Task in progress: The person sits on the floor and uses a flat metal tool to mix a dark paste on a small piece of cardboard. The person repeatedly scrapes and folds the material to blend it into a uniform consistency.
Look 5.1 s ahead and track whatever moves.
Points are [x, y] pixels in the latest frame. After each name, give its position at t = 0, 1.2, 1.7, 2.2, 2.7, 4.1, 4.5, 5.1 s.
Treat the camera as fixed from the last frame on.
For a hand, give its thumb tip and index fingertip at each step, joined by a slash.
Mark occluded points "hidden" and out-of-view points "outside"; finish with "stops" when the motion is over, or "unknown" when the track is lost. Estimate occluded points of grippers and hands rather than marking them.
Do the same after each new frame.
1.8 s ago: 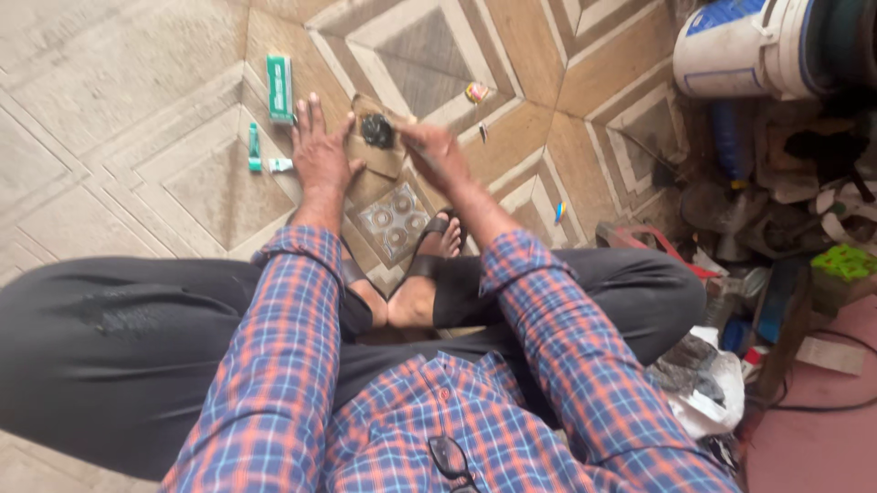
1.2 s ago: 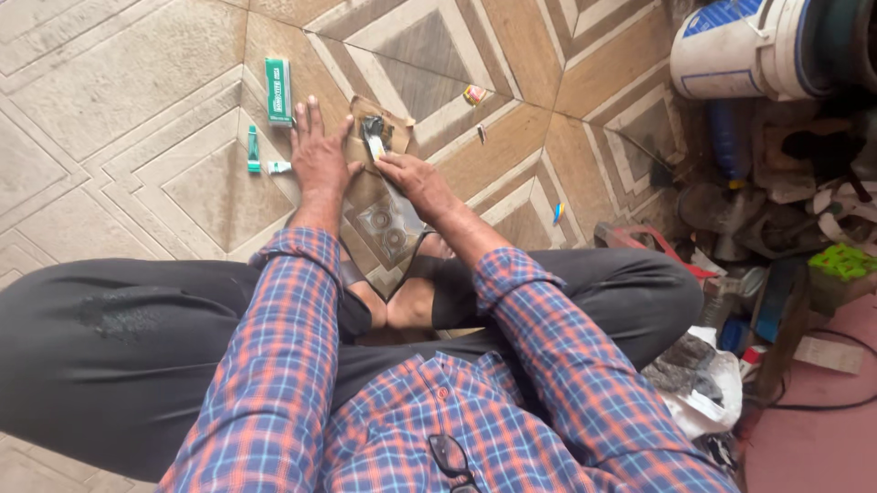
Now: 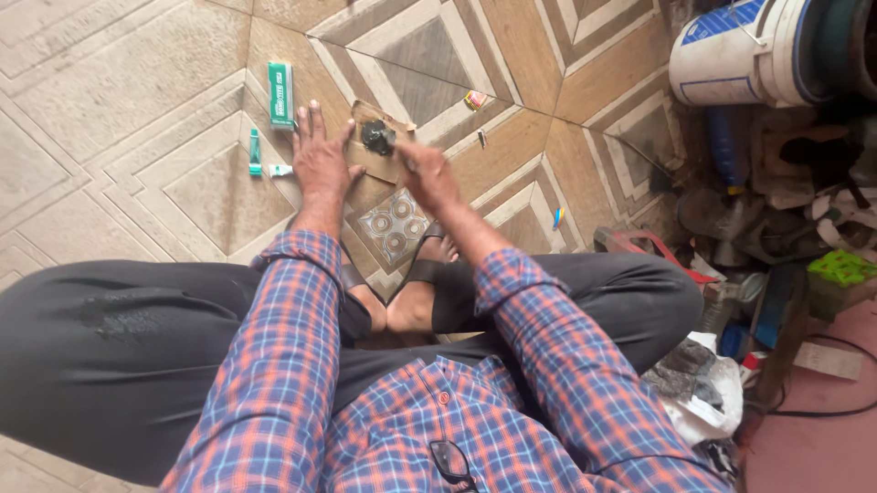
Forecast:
flat serrated metal blade: [412, 170] [409, 167] [404, 164] [400, 170] [407, 179] [416, 161] [420, 165] [394, 183]
right hand: [395, 151]/[389, 139] [401, 149]/[382, 131] [397, 147]/[382, 133] [394, 156]/[375, 142] [388, 160]/[383, 162] [401, 153]/[381, 139] [406, 151]/[397, 146] [395, 163]/[376, 145]

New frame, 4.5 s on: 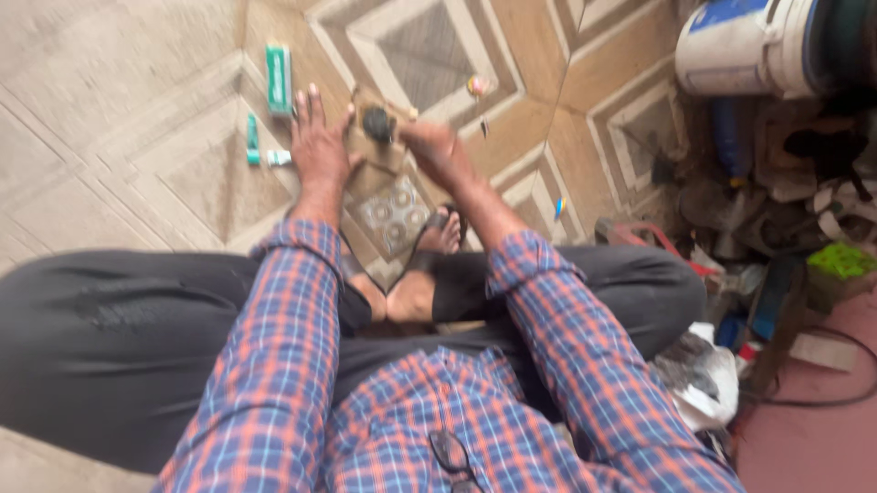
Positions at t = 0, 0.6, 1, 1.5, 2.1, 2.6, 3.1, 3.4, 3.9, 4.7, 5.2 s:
flat serrated metal blade: [421, 156] [395, 174] [407, 153] [407, 152] [409, 162] [415, 159] [414, 148] [419, 158] [416, 130] [411, 169] [414, 147]
right hand: [407, 141]/[398, 136] [396, 153]/[376, 135] [401, 143]/[380, 124] [399, 144]/[379, 122] [389, 144]/[384, 131] [406, 151]/[384, 131] [405, 131]/[385, 116] [405, 143]/[393, 134] [393, 129]/[389, 115] [405, 155]/[385, 142] [403, 135]/[387, 116]

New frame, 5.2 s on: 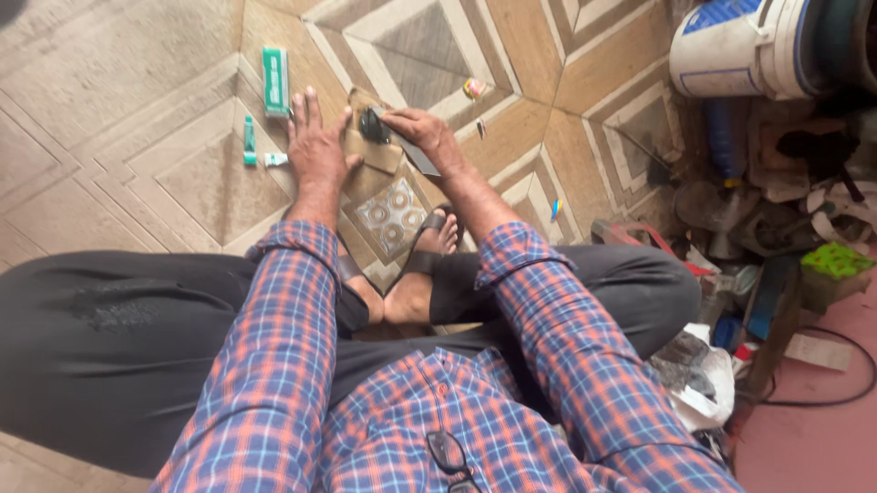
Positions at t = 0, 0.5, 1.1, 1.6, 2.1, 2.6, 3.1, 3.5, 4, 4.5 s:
small brown cardboard piece with dark paste: [374, 131] [374, 131] [374, 131] [374, 131] [374, 131] [374, 131] [374, 131] [374, 131] [381, 134] [410, 135]
flat serrated metal blade: [411, 151] [413, 155] [396, 179] [412, 156] [413, 148] [415, 160] [392, 175] [400, 167] [418, 154] [450, 146]
left hand: [361, 163]/[349, 110] [361, 164]/[348, 109] [359, 162]/[347, 108] [363, 166]/[350, 113] [363, 162]/[351, 108] [362, 163]/[349, 108] [360, 161]/[348, 107] [363, 163]/[348, 109] [370, 151]/[335, 123] [379, 135]/[377, 101]
right hand: [400, 138]/[384, 121] [396, 137]/[392, 131] [395, 165]/[374, 147] [403, 153]/[383, 139] [401, 138]/[389, 120] [396, 136]/[391, 126] [392, 160]/[370, 142] [395, 147]/[377, 128] [396, 142]/[394, 128] [427, 140]/[424, 120]

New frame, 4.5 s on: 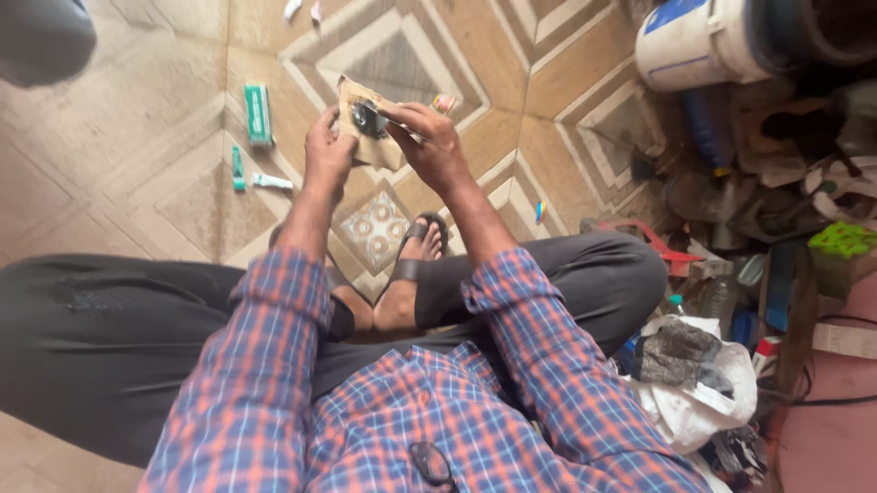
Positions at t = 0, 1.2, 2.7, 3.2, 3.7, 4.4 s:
small brown cardboard piece with dark paste: [370, 125] [429, 171] [438, 171] stops
flat serrated metal blade: [411, 131] [496, 174] [531, 182] [512, 214] [504, 227] [488, 228]
left hand: [353, 136]/[349, 105] [410, 177]/[414, 127] [408, 178]/[415, 119] [415, 180]/[420, 126] [412, 180]/[421, 120] [413, 178]/[418, 116]
right hand: [388, 129]/[382, 110] [472, 171]/[467, 153] [479, 173]/[476, 156] [472, 190]/[466, 169] [469, 205]/[463, 188] [463, 195]/[454, 176]

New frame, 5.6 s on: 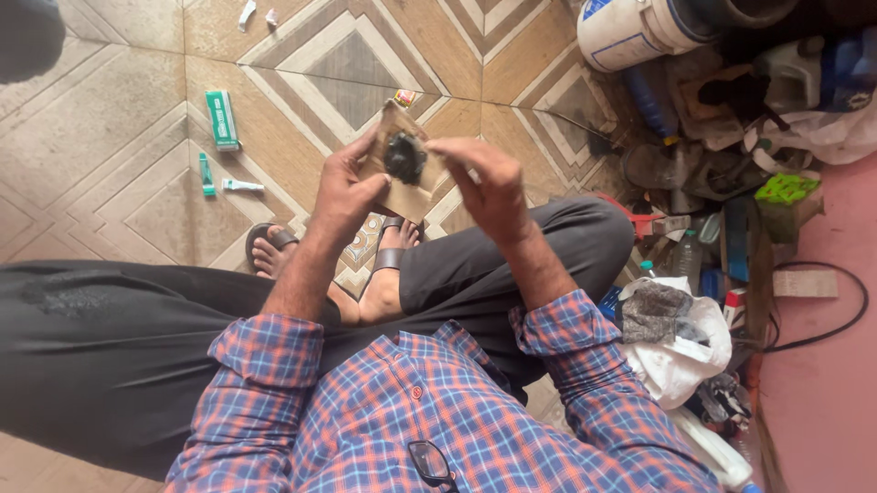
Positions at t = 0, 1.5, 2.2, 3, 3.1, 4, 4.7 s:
small brown cardboard piece with dark paste: [404, 160] [402, 156] [399, 156] [390, 161] [389, 160] [372, 149] [364, 157]
flat serrated metal blade: [466, 167] [487, 202] [473, 178] [472, 224] [481, 209] [463, 224] [474, 228]
left hand: [383, 178]/[383, 125] [381, 177]/[383, 121] [377, 176]/[378, 118] [368, 170]/[373, 119] [369, 172]/[374, 121] [344, 154]/[353, 142] [335, 155]/[340, 144]
right hand: [445, 162]/[434, 147] [445, 179]/[435, 165] [435, 166]/[429, 149] [444, 195]/[429, 177] [445, 187]/[436, 169] [437, 195]/[424, 172] [452, 211]/[426, 191]

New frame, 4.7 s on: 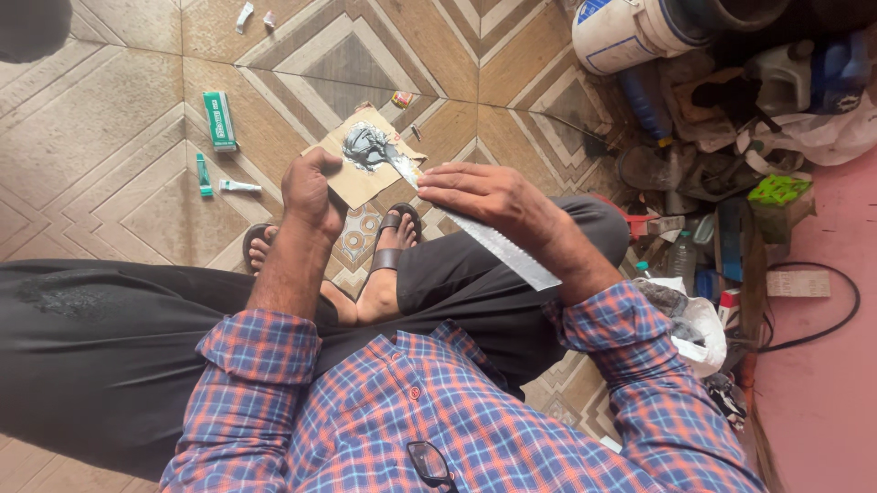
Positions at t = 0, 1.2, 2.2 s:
small brown cardboard piece with dark paste: [362, 156] [361, 159] [350, 139]
flat serrated metal blade: [471, 225] [467, 237] [511, 156]
right hand: [450, 208]/[424, 189] [435, 225]/[416, 206] [477, 151]/[469, 140]

